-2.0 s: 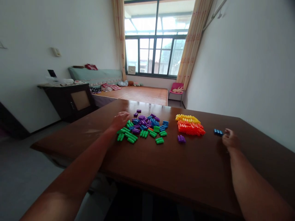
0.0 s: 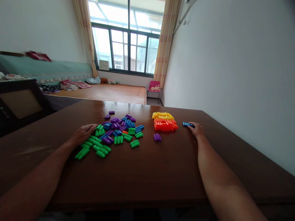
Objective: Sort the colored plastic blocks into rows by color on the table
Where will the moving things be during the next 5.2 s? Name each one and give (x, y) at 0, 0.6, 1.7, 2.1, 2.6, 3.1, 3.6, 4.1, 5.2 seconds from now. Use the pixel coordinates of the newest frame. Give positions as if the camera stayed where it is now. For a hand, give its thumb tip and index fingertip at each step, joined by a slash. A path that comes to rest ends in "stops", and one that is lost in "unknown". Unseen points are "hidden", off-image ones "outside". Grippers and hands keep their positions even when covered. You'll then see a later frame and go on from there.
blue plastic block: (140, 127) (140, 127) (168, 110) (188, 129) (189, 127) (184, 129) (184, 129) (184, 129) hidden
blue plastic block: hidden hidden hidden hidden (132, 126) (132, 126) (158, 121) (184, 117) (188, 130)
left hand: (97, 126)/(98, 127) (97, 127)/(100, 128) (96, 126)/(101, 129) (96, 126)/(100, 127) (98, 127)/(100, 127) (107, 133)/(110, 129) (101, 128)/(105, 125) (115, 129)/(117, 125) (123, 134)/(125, 125)
right hand: (189, 126)/(190, 123) (188, 117)/(187, 113) (167, 113)/(169, 110) (191, 131)/(189, 128) (184, 126)/(188, 126) (139, 126)/(139, 124) unknown

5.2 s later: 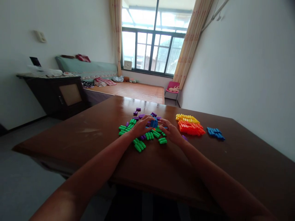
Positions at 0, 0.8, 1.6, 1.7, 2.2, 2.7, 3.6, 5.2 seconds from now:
blue plastic block: (153, 123) hidden (225, 137) stops
blue plastic block: hidden (148, 129) (149, 129) (149, 129) (157, 129) (207, 114) (217, 132) hidden
blue plastic block: (165, 127) (165, 127) (165, 127) (165, 127) (165, 127) (165, 127) (165, 127) (216, 121)
left hand: (153, 129)/(156, 121) (147, 129)/(150, 128) (147, 128)/(148, 128) (147, 128)/(148, 127) (154, 131)/(154, 127) (150, 122)/(151, 120) (145, 123)/(147, 123) (146, 121)/(147, 118)

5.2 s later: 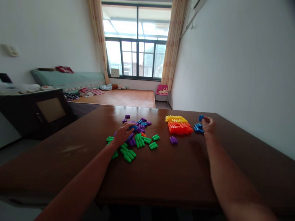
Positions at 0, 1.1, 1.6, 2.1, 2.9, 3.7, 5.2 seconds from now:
blue plastic block: (201, 118) (202, 128) hidden hidden hidden hidden hidden
blue plastic block: (135, 128) (141, 131) (203, 117) (208, 130) (202, 133) hidden hidden
purple plastic block: hidden hidden hidden hidden hidden (125, 120) (156, 122)
left hand: (134, 129)/(136, 125) (140, 133)/(139, 130) (136, 128)/(137, 126) (128, 123)/(128, 122) (131, 139)/(133, 133) (127, 124)/(124, 122) (134, 128)/(134, 126)
right hand: (205, 120)/(207, 119) (146, 134)/(144, 129) (203, 117)/(205, 117) (212, 128)/(214, 130) (142, 132)/(140, 130) (148, 126)/(149, 124) (158, 123)/(156, 121)

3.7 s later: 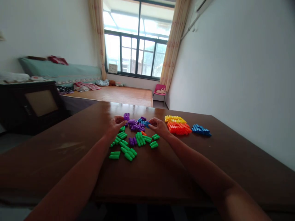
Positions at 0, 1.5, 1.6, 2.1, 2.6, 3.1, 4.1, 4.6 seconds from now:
purple plastic block: (126, 117) (157, 121) (171, 118) (185, 136) (179, 141) stops
blue plastic block: hidden hidden hidden hidden (141, 121) (139, 121) (205, 127) (202, 128)
left hand: (129, 121)/(125, 119) (136, 126)/(135, 124) (134, 124)/(132, 122) (131, 124)/(130, 122) (122, 123)/(124, 123) (122, 127)/(126, 126) (122, 126)/(124, 125) (123, 126)/(126, 126)
right hand: (149, 125)/(150, 123) (159, 122)/(157, 120) (172, 119)/(171, 118) (185, 137)/(187, 137) (175, 131)/(176, 133) (142, 122)/(137, 121) (206, 127)/(208, 128) (167, 124)/(166, 123)

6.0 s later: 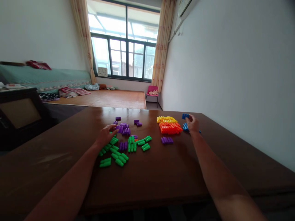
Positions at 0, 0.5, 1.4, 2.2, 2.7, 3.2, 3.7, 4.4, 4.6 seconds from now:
blue plastic block: (185, 116) (192, 126) (194, 127) hidden hidden hidden hidden hidden hidden
purple plastic block: hidden hidden hidden hidden (135, 126) (197, 128) (198, 136) stops
left hand: (119, 130)/(117, 127) (117, 130)/(115, 127) (115, 131)/(116, 131) (118, 135)/(118, 134) (117, 135)/(117, 133) (117, 134)/(117, 133) (117, 134)/(116, 133) (120, 137)/(119, 134) (120, 137)/(119, 134)
right hand: (184, 118)/(186, 117) (194, 123)/(196, 124) (178, 123)/(178, 123) (128, 132)/(132, 130) (138, 130)/(138, 127) (195, 130)/(199, 130) (198, 127)/(200, 127) (123, 128)/(122, 125) (124, 130)/(123, 126)

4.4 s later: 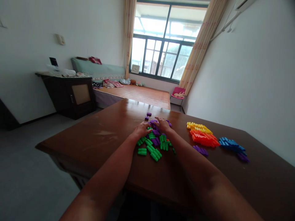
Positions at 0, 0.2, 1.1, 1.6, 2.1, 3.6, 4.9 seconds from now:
purple plastic block: (243, 158) (243, 158) (243, 158) (216, 149) (209, 152) (209, 152) hidden
purple plastic block: (156, 123) (157, 124) (248, 151) (221, 148) (212, 144) (206, 149) hidden
purple plastic block: hidden hidden hidden (155, 131) (155, 131) (158, 133) (218, 157)
right hand: (155, 123)/(154, 120) (156, 125)/(154, 121) (243, 150)/(251, 151) (215, 151)/(218, 147) (208, 145)/(211, 143) (158, 135)/(159, 130) (195, 146)/(191, 143)

